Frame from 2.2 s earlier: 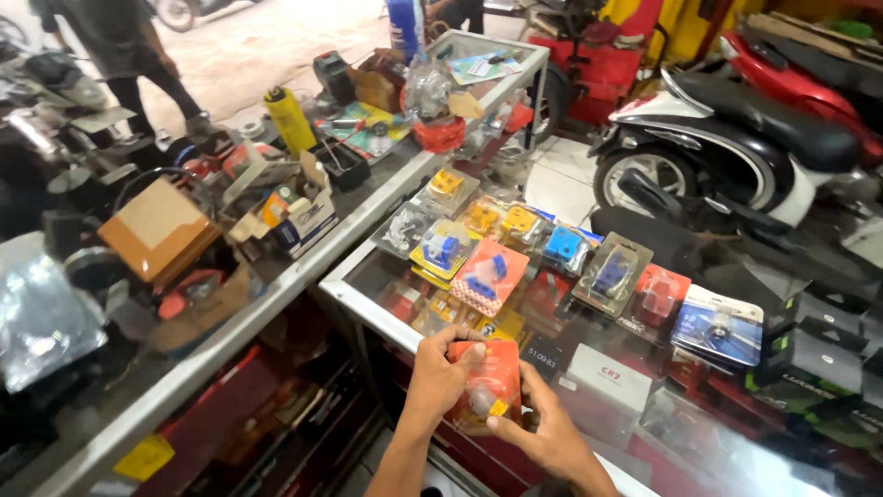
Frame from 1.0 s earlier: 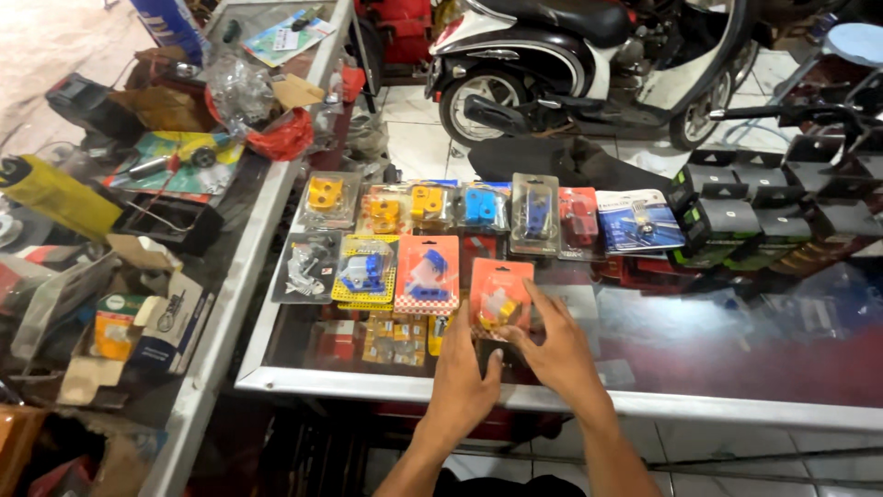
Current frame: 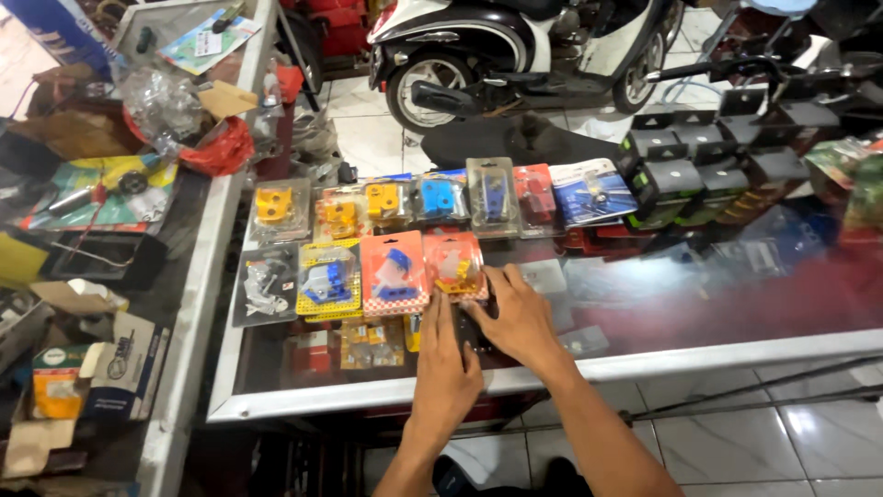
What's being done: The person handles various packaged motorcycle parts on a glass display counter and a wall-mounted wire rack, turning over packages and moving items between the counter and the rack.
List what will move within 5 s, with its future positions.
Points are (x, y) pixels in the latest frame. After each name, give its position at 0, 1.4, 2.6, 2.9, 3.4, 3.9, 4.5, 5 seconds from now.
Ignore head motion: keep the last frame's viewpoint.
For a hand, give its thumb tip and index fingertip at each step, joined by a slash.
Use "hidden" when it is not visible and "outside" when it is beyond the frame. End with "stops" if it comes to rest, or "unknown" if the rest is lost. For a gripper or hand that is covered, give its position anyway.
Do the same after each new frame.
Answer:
left hand: (467, 346)/(442, 292) outside outside outside outside outside unknown
right hand: (467, 303)/(482, 269) outside outside outside outside outside unknown

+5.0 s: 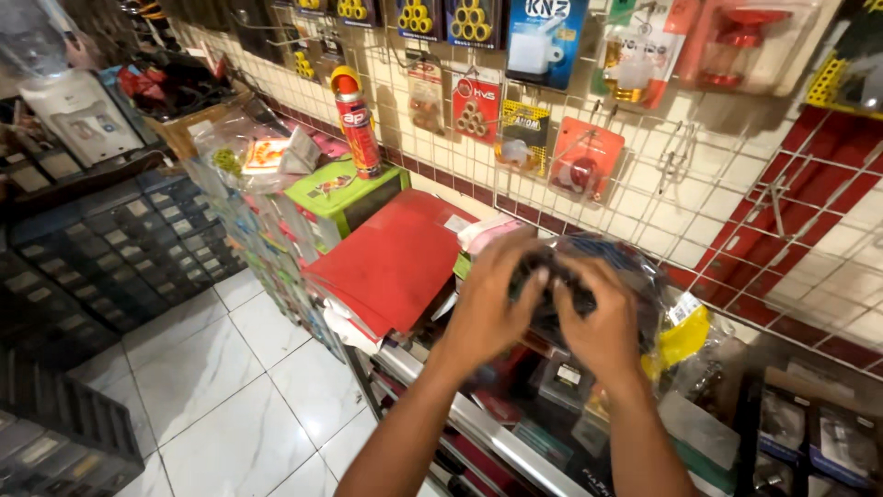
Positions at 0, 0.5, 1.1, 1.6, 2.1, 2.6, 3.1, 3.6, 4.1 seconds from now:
orange blister pack with red part: (585, 160) (580, 162) (583, 160) (550, 197) (549, 202) (502, 294) (399, 468) outside outside
left hand: (541, 275)/(532, 238) (547, 163)/(560, 154) (559, 165)/(560, 150) (548, 157)/(537, 145) (557, 166)/(568, 160) (495, 302)/(484, 294) outside/(382, 462) outside outside
right hand: (559, 282)/(560, 255) (570, 194)/(625, 157) (555, 187)/(599, 172) (550, 234)/(566, 200) (550, 242)/(565, 206) (497, 332)/(515, 289) (416, 492)/(406, 457) outside outside

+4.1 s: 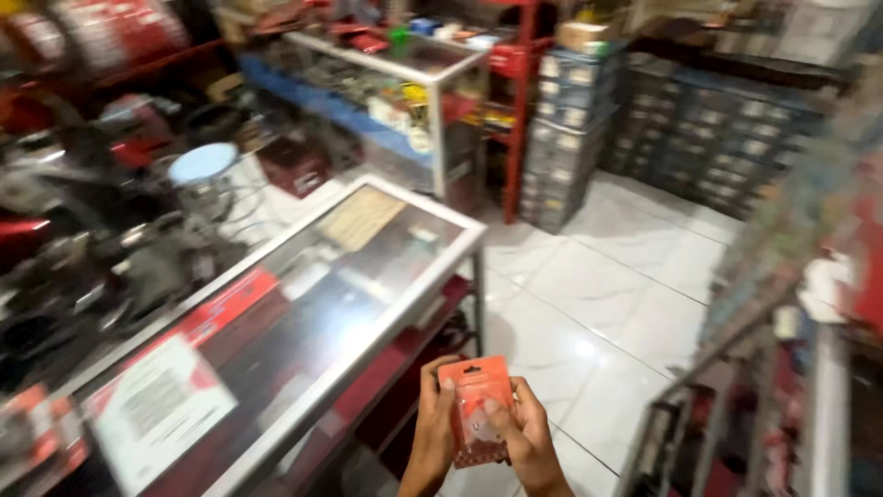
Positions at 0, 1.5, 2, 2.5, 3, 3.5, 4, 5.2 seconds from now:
orange blister pack with red part: (479, 410) outside hidden hidden hidden hidden hidden hidden
right hand: (490, 403)/(486, 388) outside unknown

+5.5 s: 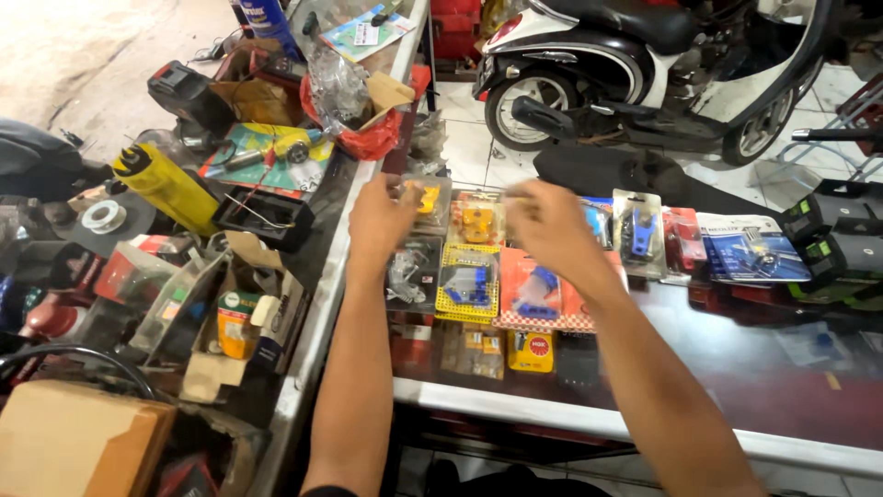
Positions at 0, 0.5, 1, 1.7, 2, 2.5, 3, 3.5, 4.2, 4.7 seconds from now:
dark blister pack with gold part: (425, 202) (440, 190) (489, 145) outside outside outside outside hidden hidden hidden
left hand: (419, 186)/(396, 182) (443, 193)/(415, 193) (485, 156)/(462, 119) outside outside outside outside unknown
right hand: (512, 209)/(504, 197) (451, 198)/(457, 191) (519, 159)/(538, 109) outside outside outside outside unknown

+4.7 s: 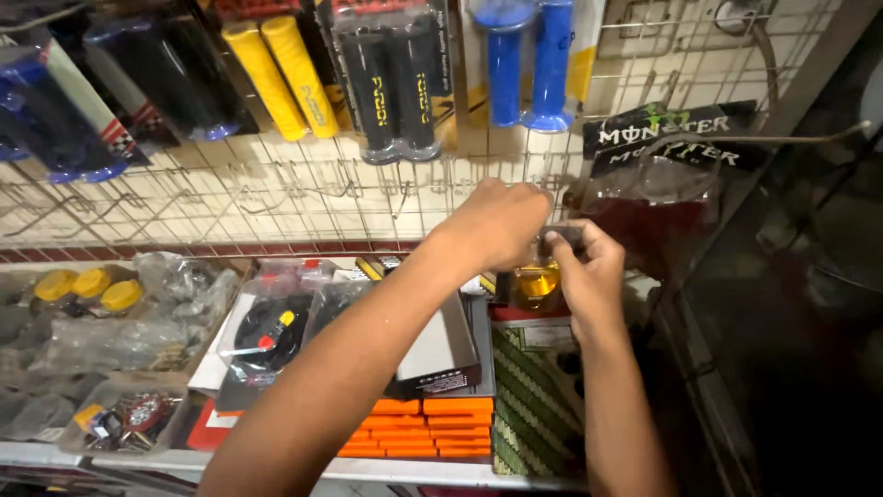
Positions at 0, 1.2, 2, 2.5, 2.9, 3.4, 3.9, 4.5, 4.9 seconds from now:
dark blister pack with gold part: (538, 272) (540, 210) (548, 207) (491, 223) hidden hidden hidden hidden hidden
left hand: (524, 246)/(528, 221) (529, 171)/(531, 168) (524, 191)/(530, 173) (450, 271)/(451, 239) (320, 454)/(301, 438) outside outside outside unknown
right hand: (549, 230)/(547, 227) (511, 213)/(542, 180) (501, 234)/(536, 190) (566, 291)/(559, 254) (428, 393)/(413, 367) outside outside outside unknown

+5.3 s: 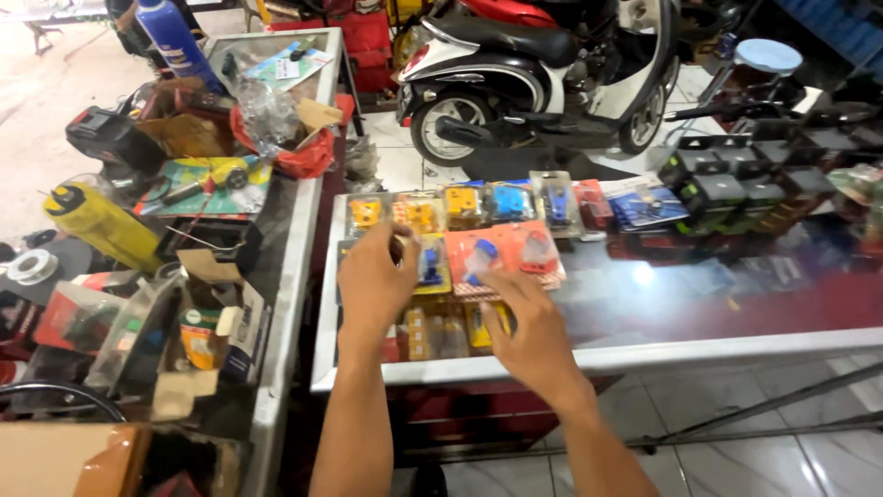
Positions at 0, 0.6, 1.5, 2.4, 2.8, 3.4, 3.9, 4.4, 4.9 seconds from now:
dark blister pack with gold part: (366, 214) (363, 210) (358, 142) (584, 329) (681, 473) outside outside outside hidden
left hand: (410, 244)/(404, 238) (353, 199)/(346, 205) (353, 151)/(327, 122) (575, 327)/(586, 268) (713, 448)/(694, 446) outside outside outside unknown
right hand: (486, 306)/(482, 276) (370, 196)/(376, 206) (384, 134)/(390, 96) (624, 296)/(623, 286) (731, 449)/(724, 444) outside outside outside unknown

